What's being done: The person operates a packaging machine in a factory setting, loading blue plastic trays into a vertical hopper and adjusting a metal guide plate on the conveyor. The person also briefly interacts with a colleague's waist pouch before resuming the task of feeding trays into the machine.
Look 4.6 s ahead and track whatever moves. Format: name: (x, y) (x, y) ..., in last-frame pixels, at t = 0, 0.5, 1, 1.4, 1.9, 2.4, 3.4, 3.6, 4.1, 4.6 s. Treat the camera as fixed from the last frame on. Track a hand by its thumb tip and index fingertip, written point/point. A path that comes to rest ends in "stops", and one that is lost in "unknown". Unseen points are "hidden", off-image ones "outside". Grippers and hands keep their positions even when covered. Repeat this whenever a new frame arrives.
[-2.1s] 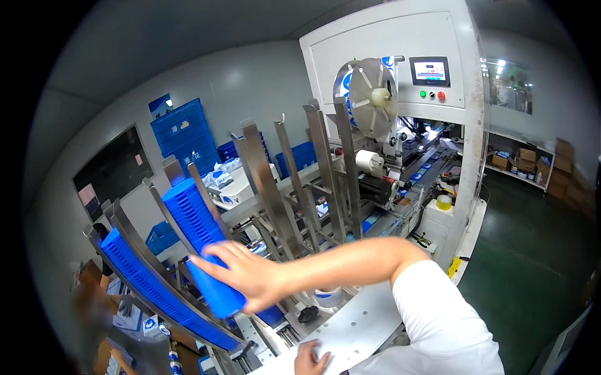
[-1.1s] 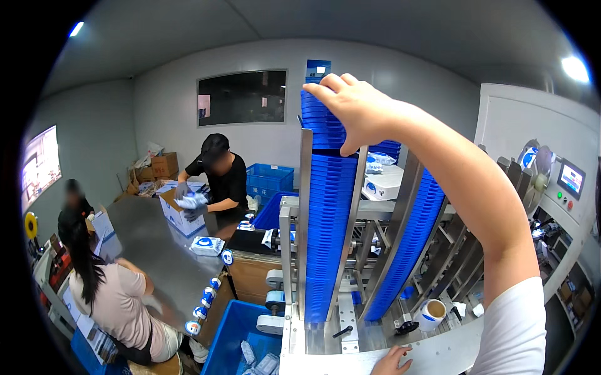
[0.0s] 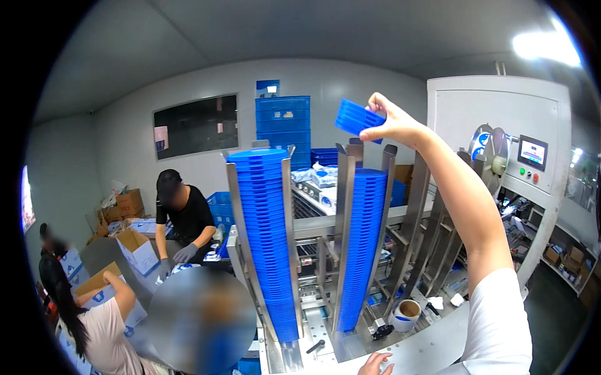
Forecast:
small stack of blue plastic lids: (360, 121) (357, 155) hidden hidden hidden hidden hidden hidden hidden hidden
left hand: (393, 368)/(392, 355) (389, 368)/(389, 357) (364, 364)/(363, 359) (357, 364)/(353, 356) outside outside outside outside outside outside
right hand: (355, 139)/(366, 110) (335, 208)/(353, 152) (368, 354)/(365, 329) (437, 336)/(445, 321) (449, 321)/(456, 310) (450, 322)/(458, 311) (450, 323)/(459, 311) (451, 323)/(460, 310) (458, 320)/(465, 307) (465, 310)/(472, 306)

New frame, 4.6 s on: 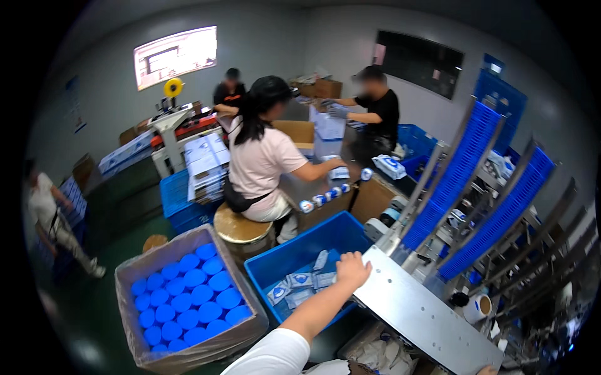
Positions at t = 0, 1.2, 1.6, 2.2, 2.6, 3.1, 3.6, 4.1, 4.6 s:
left hand: (369, 264)/(356, 259) (361, 256)/(343, 255) (362, 256)/(343, 254) (361, 255)/(342, 252) (360, 257)/(344, 252) (358, 259)/(344, 255) (358, 256)/(343, 251) (359, 256)/(345, 252) (360, 260)/(346, 256)

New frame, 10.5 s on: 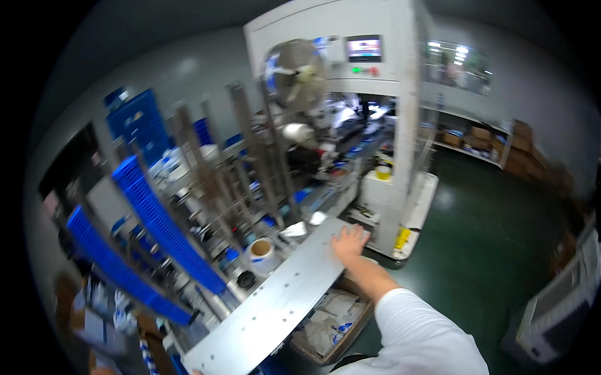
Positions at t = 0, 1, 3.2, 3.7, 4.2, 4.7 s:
left hand: (195, 370)/outside (203, 363)/(197, 369) (203, 354)/(195, 363) (202, 354)/(195, 363) (204, 356)/(196, 365) (203, 370)/outside
right hand: (335, 237)/(347, 228) (338, 227)/(349, 220) (294, 244)/(300, 236) unknown

